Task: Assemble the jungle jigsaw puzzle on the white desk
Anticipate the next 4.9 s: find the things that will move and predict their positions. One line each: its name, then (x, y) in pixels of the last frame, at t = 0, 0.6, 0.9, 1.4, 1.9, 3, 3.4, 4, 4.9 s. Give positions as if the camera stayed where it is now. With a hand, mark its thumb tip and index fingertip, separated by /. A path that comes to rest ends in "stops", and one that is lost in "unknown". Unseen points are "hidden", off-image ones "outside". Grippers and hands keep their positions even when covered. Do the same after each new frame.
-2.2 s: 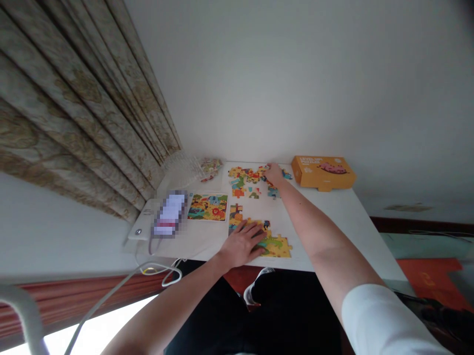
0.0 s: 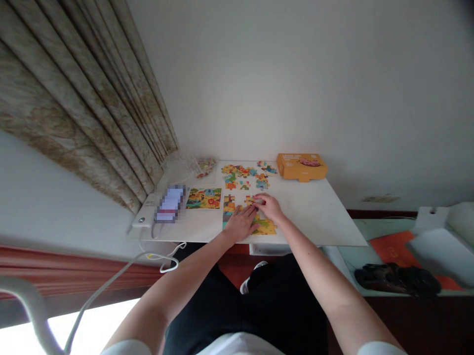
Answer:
orange puzzle piece: (261, 177) (261, 177) (261, 177) (261, 177) (258, 177) (228, 196) (235, 196) (238, 200) hidden
left hand: (259, 224)/(258, 212) (236, 223)/(238, 218) (235, 222)/(239, 218) (240, 191)/(244, 191) (253, 178)/(255, 169) (235, 200)/(231, 195) (237, 198)/(238, 192) (238, 200)/(239, 197) (248, 216)/(245, 204)
right hand: (253, 203)/(252, 200) (256, 177)/(262, 175) unknown

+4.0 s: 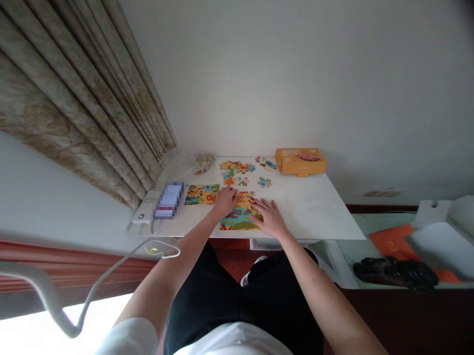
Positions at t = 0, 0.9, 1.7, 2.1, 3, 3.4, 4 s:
left hand: (236, 195)/(237, 193) (246, 212)/(243, 199) (247, 222)/(246, 208) (248, 222)/(247, 209) (248, 215)/(245, 203) stops
right hand: (250, 216)/(249, 206) (251, 217)/(249, 206) (242, 185)/(240, 175) (244, 185)/(246, 176) (243, 182)/(244, 177) (240, 185)/(238, 182) (242, 186)/(241, 184)

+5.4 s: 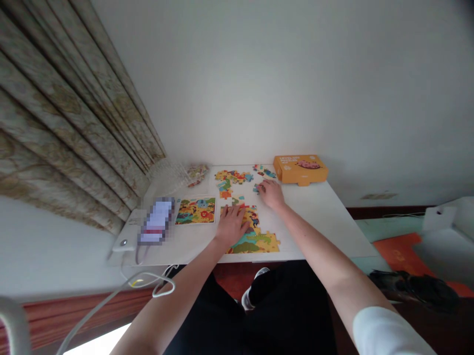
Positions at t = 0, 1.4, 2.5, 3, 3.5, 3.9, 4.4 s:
teal, white and red puzzle piece: (258, 168) (256, 198) (246, 202) stops
light blue patterned puzzle piece: (258, 188) (260, 188) (260, 188) (260, 188) (260, 187) (262, 195) (268, 212)
left hand: (249, 221)/(247, 210) (245, 215)/(245, 207) (245, 215)/(246, 206) (251, 209)/(251, 202) (253, 233)/(253, 217) (250, 229)/(252, 217) (268, 224)/(267, 205)
right hand: (258, 187)/(257, 187) (257, 200)/(259, 194) (259, 198)/(257, 195) (268, 201)/(269, 196) (259, 193)/(260, 185) (263, 196)/(266, 192) (270, 219)/(272, 206)

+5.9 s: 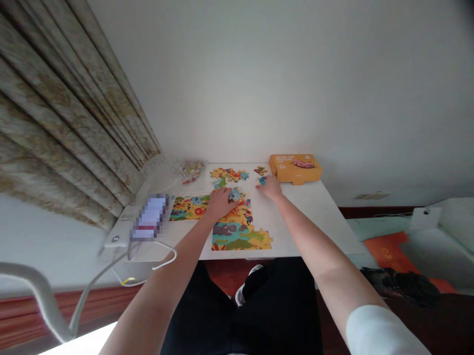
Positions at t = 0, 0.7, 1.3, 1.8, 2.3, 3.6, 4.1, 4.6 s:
light blue patterned puzzle piece: (235, 194) (239, 186) stops
blue and white puzzle piece: (262, 181) (264, 192) (258, 196) (258, 201) stops
left hand: (238, 202)/(233, 191) (244, 203)/(244, 194) (247, 213)/(247, 202) (247, 211)/(246, 198) (255, 209)/(257, 196) (251, 209)/(250, 200) (240, 189)/(237, 181) (239, 188)/(238, 178)
right hand: (257, 187)/(262, 179) (263, 198)/(265, 192) (259, 192)/(258, 190) (253, 194)/(252, 194) (256, 199)/(256, 193) (259, 202)/(252, 200) (282, 326)/(263, 316) outside

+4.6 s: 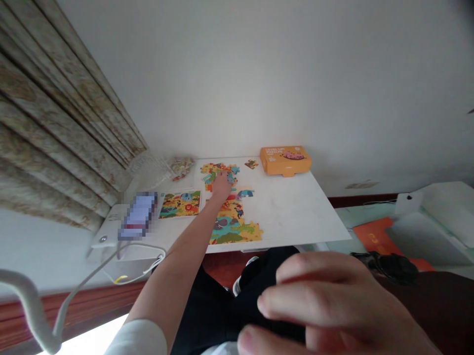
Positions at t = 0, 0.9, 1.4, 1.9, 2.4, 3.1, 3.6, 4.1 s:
light blue patterned puzzle piece: (231, 177) (247, 198) (246, 200) (246, 201) (247, 202) (257, 201) (268, 196) (266, 194)
left hand: (230, 183)/(229, 173) (238, 198)/(240, 193) (240, 210)/(241, 200) (239, 210)/(241, 204) (238, 210)/(241, 204) (238, 209)/(240, 204) (223, 185)/(223, 180) (238, 170)/(231, 165)
right hand: (272, 348)/outside (252, 198)/(252, 191) (252, 202)/(249, 195) (248, 207)/(246, 198) (248, 208)/(247, 198) (255, 207)/(255, 196) (272, 196)/(268, 189) (260, 195)/(265, 189)

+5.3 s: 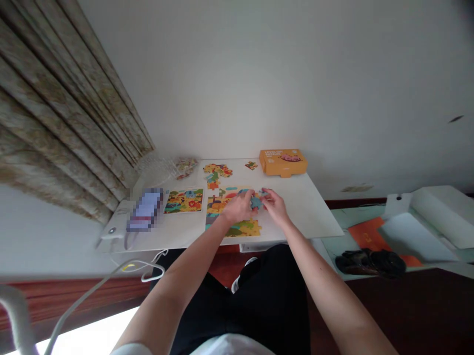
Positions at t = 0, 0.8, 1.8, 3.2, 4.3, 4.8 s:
light blue patterned puzzle piece: (264, 191) (264, 191) (264, 191) (264, 191) (260, 199) (259, 200)
blue and yellow puzzle piece: (256, 202) (251, 201) (246, 209) (246, 208) hidden hidden
left hand: (253, 208)/(254, 194) (240, 207)/(240, 198) (241, 203)/(245, 207) (241, 210)/(242, 201) (253, 214)/(254, 206) (254, 214)/(254, 202)
right hand: (260, 197)/(260, 191) (255, 201)/(256, 192) (248, 217)/(243, 209) (250, 206)/(244, 202) (265, 204)/(260, 196) (263, 204)/(256, 199)

